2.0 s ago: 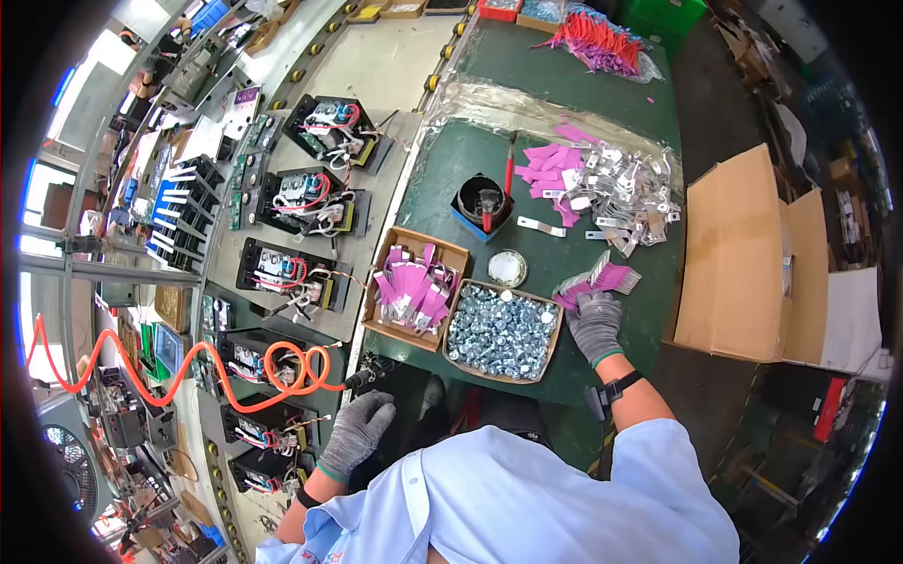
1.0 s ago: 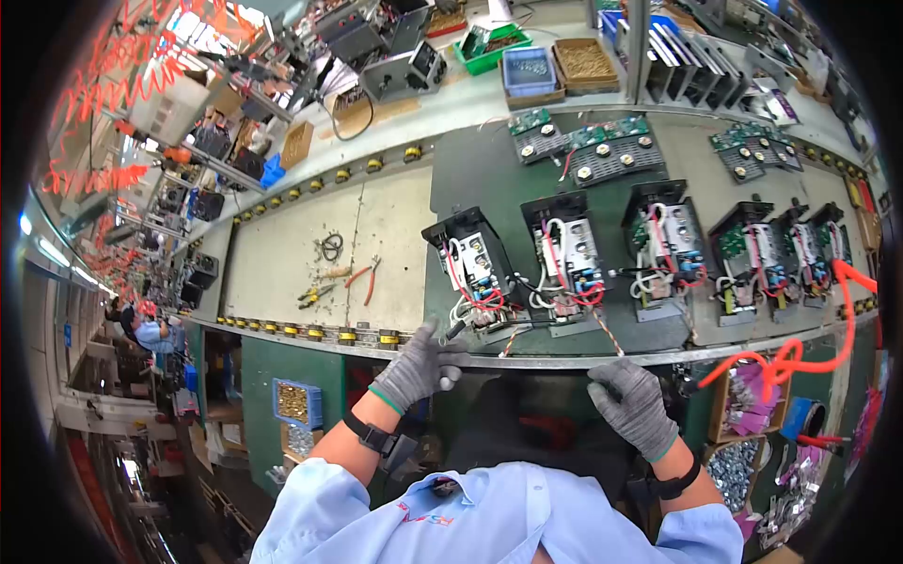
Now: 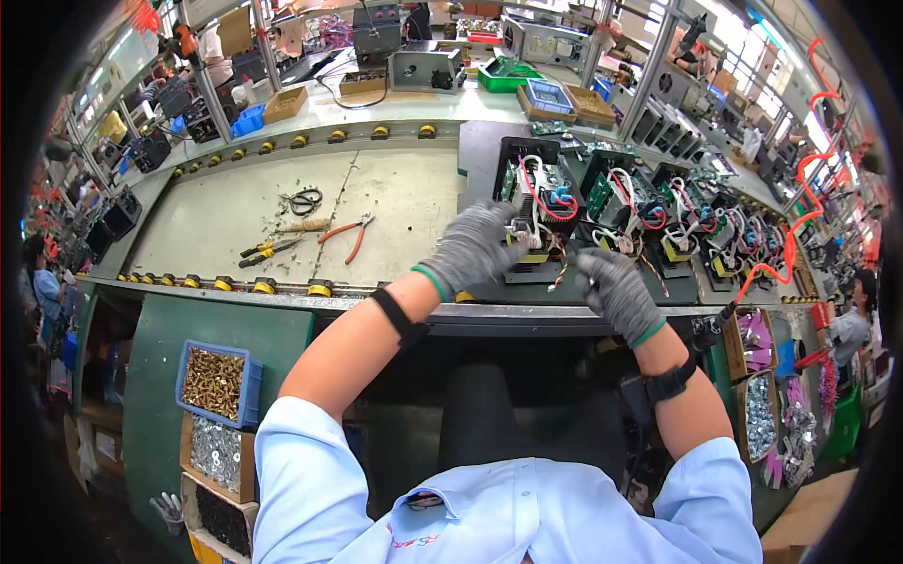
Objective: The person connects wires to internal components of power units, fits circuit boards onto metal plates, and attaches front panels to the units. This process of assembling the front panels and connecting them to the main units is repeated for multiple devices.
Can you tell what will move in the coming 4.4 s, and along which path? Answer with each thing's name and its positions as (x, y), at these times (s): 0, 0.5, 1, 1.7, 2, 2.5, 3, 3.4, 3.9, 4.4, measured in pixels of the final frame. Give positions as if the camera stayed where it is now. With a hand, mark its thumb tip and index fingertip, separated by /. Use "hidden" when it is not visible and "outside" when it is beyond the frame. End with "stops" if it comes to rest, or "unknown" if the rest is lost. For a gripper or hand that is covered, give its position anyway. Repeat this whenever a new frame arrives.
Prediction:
black power unit with red and white wires: (535, 204) (536, 202) (541, 199) (554, 197) (549, 203) (551, 201) (553, 203) (550, 200) (544, 196) (547, 193)
left hand: (524, 235)/(509, 214) (536, 247)/(519, 228) (548, 226)/(530, 217) (545, 218)/(539, 216) (543, 215)/(537, 213) (553, 262)/(537, 265) (548, 243)/(538, 247) (545, 265)/(538, 255) (560, 255)/(542, 230) (555, 265)/(544, 221)
right hand: (582, 257)/(572, 261) (587, 295)/(587, 286) (588, 267)/(581, 272) (561, 232)/(561, 246) (576, 264)/(575, 278) (578, 263)/(576, 280) (573, 247)/(569, 235) (567, 246)/(553, 235) (557, 246)/(558, 237) (563, 256)/(565, 247)

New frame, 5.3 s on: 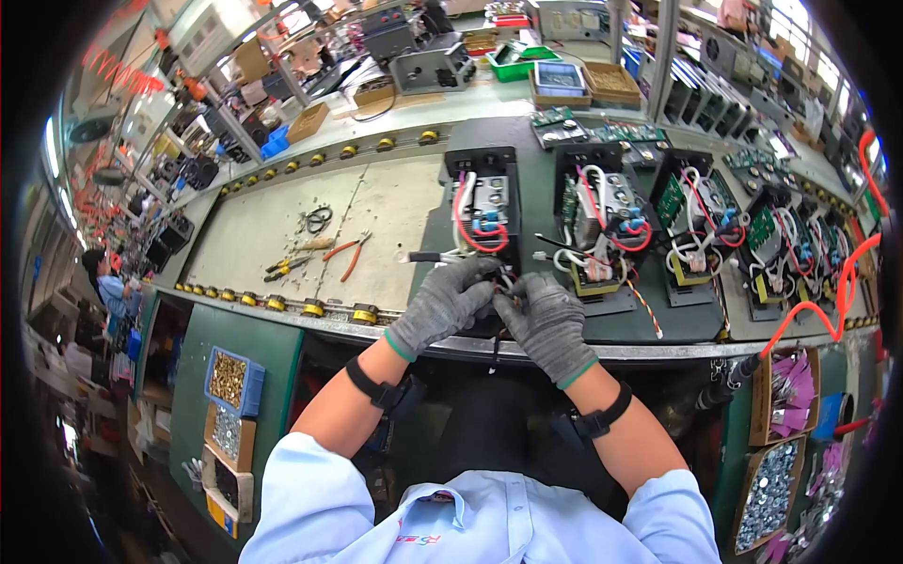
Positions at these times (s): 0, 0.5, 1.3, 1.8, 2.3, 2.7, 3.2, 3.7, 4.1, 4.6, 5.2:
black power unit with red and white wires: (484, 216) (468, 224) (443, 241) (481, 219) (500, 218) (507, 213) (494, 219) (497, 219) (501, 222) (500, 219) (489, 223)
left hand: (488, 284)/(491, 265) (469, 274)/(478, 256) (431, 265)/(421, 257) (444, 279)/(435, 250) (467, 321)/(470, 286) (481, 290)/(486, 270) (478, 296)/(481, 275) (494, 271)/(483, 268) (500, 265)/(486, 262) (482, 291)/(479, 269) (484, 273)/(478, 265)
right hand: (499, 294)/(517, 285) (499, 281)/(495, 303) (451, 242)/(476, 247) (525, 275)/(525, 261) (526, 299)/(539, 278) (509, 262)/(510, 266) (517, 258)/(499, 277) (487, 306)/(497, 315) (487, 312)/(501, 311) (505, 254)/(501, 284) (486, 300)/(493, 305)

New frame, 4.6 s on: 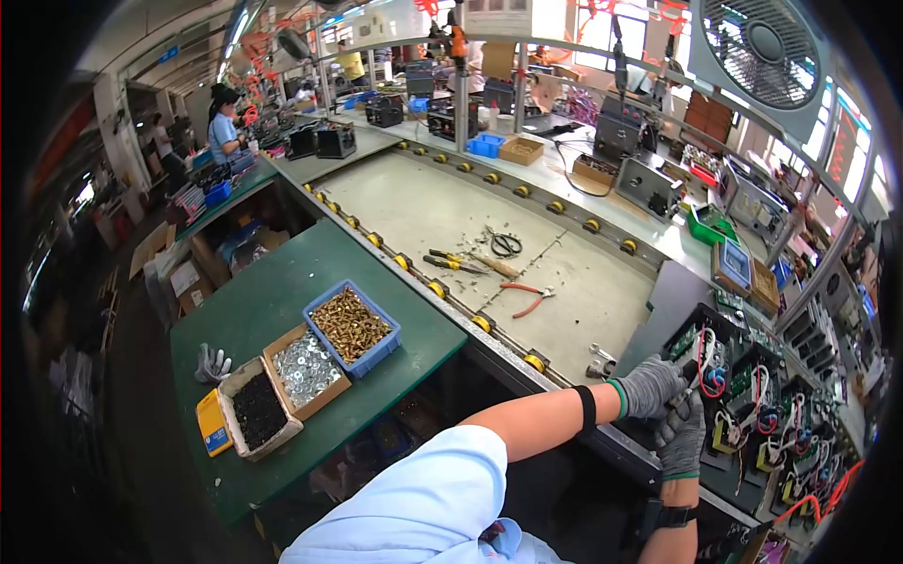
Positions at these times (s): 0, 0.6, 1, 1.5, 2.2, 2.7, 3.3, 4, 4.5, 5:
black power unit with red and white wires: (701, 364) (695, 363) (695, 365) (693, 334) (685, 308) (673, 313) stops
black power unit with red and white wires: (749, 399) (749, 399) (749, 399) (749, 399) (749, 399) (747, 395) (736, 394) (729, 398) (743, 403) (744, 400)
left hand: (664, 406)/(670, 390) (678, 395)/(671, 386) (683, 391)/(670, 385) (678, 359)/(666, 352) (671, 343)/(672, 330) (702, 390)/(713, 371) (727, 454)/(729, 431) (719, 434)/(731, 399) (750, 420)/(757, 403) (723, 441)/(733, 413)
right hand: (699, 390)/(684, 409) (688, 416)/(673, 421) (657, 416)/(664, 421) (656, 383)/(663, 383) (644, 360)/(651, 357) (756, 413)/(753, 419) (736, 442)/(731, 450) (726, 459)/(728, 460) (772, 408)/(777, 411) (764, 401)/(771, 406)

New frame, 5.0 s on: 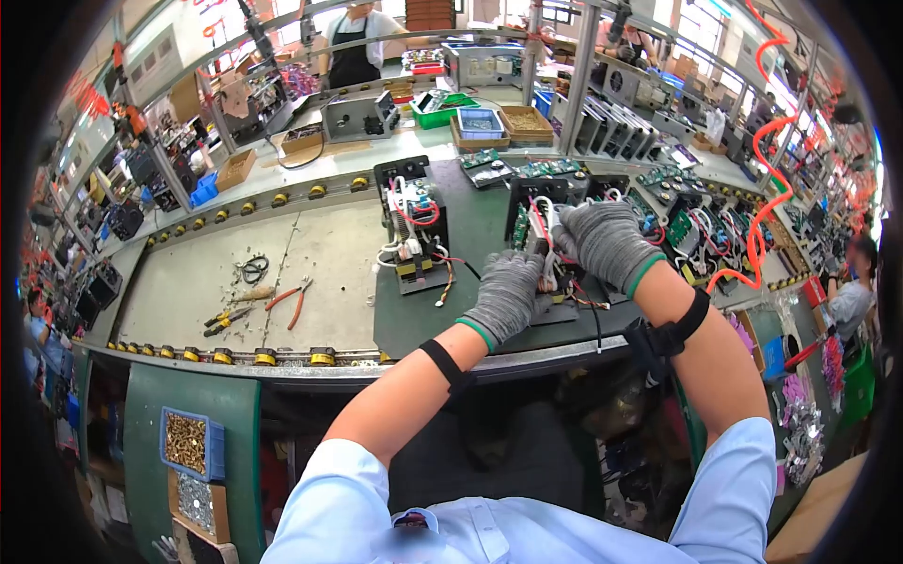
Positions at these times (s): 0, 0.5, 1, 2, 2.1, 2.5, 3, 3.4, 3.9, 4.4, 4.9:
black power unit with red and white wires: (550, 240) (555, 238) (546, 237) (524, 236) (525, 237) (520, 241) (491, 237) (482, 241) (454, 242) stops
black power unit with red and white wires: (625, 219) (625, 219) (625, 219) (625, 219) (625, 219) (625, 219) (625, 219) (625, 219) (598, 233) (602, 234) (617, 242)
left hand: (549, 297)/(538, 265) (543, 300)/(539, 270) (540, 302)/(535, 280) (502, 302)/(501, 275) (503, 300)/(501, 276) (518, 280)/(499, 277) (482, 266)/(473, 263) (465, 265)/(463, 248) (570, 258)/(564, 249) (590, 260)/(584, 249) (650, 298)/(640, 295)
right hand: (559, 233)/(577, 230) (603, 301)/(603, 321) (541, 298)/(549, 294) (513, 254)/(518, 287) (522, 262)/(516, 291) (513, 325)/(522, 328) (473, 300)/(487, 301) (509, 306)/(523, 301) (620, 285)/(630, 290) (593, 301)/(600, 303) (589, 303)/(594, 295)

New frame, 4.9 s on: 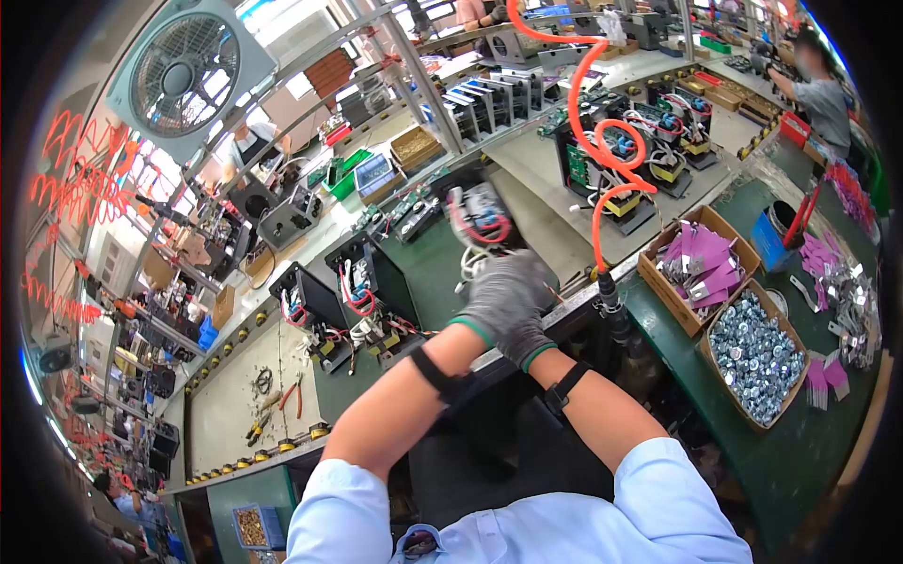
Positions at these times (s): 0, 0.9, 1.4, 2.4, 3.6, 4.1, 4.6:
black power unit with red and white wires: (483, 233) (455, 254) (445, 252) (450, 248) (409, 265) (421, 255) (431, 253)
left hand: (535, 272)/(528, 273) (515, 322)/(505, 325) (451, 318)/(439, 282) (454, 299)/(446, 288) (440, 328)/(442, 326) (449, 296)/(434, 285) (433, 268)/(422, 264)
right hand: (488, 303)/(495, 292) (465, 253)/(483, 255) (459, 280)/(480, 281) (496, 320)/(512, 319) (433, 314)/(415, 303) (433, 293)/(432, 286) (448, 265)/(472, 263)

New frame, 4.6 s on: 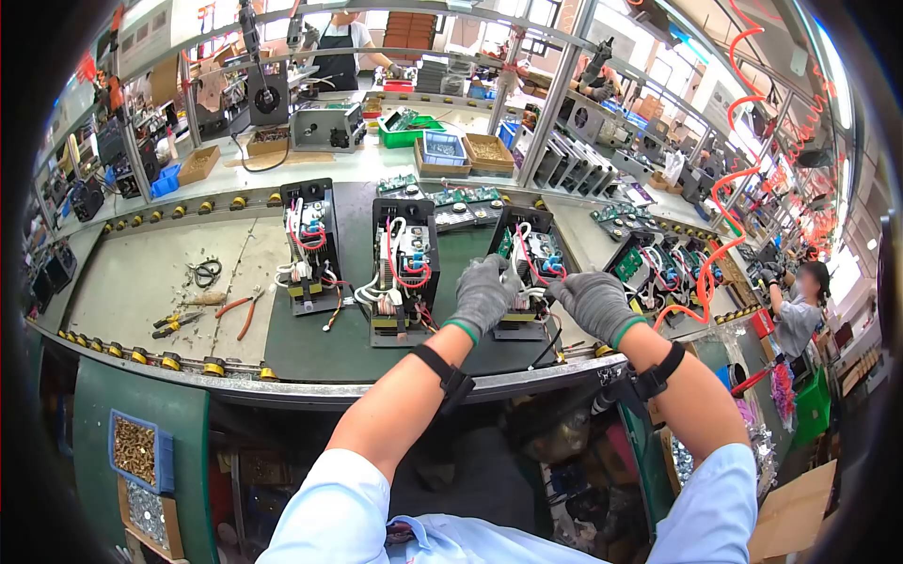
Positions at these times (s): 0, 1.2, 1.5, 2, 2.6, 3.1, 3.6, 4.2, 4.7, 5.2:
black power unit with red and white wires: (404, 271) (404, 271) (404, 271) (404, 271) (404, 271) (404, 271) (404, 268) (411, 230) stops
black power unit with red and white wires: (528, 268) (523, 262) (527, 267) (526, 266) (529, 265) (512, 256) (506, 256) (498, 238) stops
left hand: (523, 281)/(505, 269) (510, 319)/(516, 296) (517, 318)/(518, 293) (511, 325)/(513, 292) (522, 300)/(514, 295) (516, 290)/(501, 288) (412, 312)/(395, 320) (426, 275)/(412, 277) (284, 290)/(281, 299) (316, 293)/(305, 301)
right hand: (556, 290)/(567, 299) (522, 318)/(535, 308) (520, 321)/(535, 321) (528, 282)/(521, 300) (510, 332)/(518, 340) (508, 315)/(514, 312) (492, 314)/(497, 310) (483, 291)/(491, 286) (373, 337)/(367, 323) (364, 320)/(373, 294)

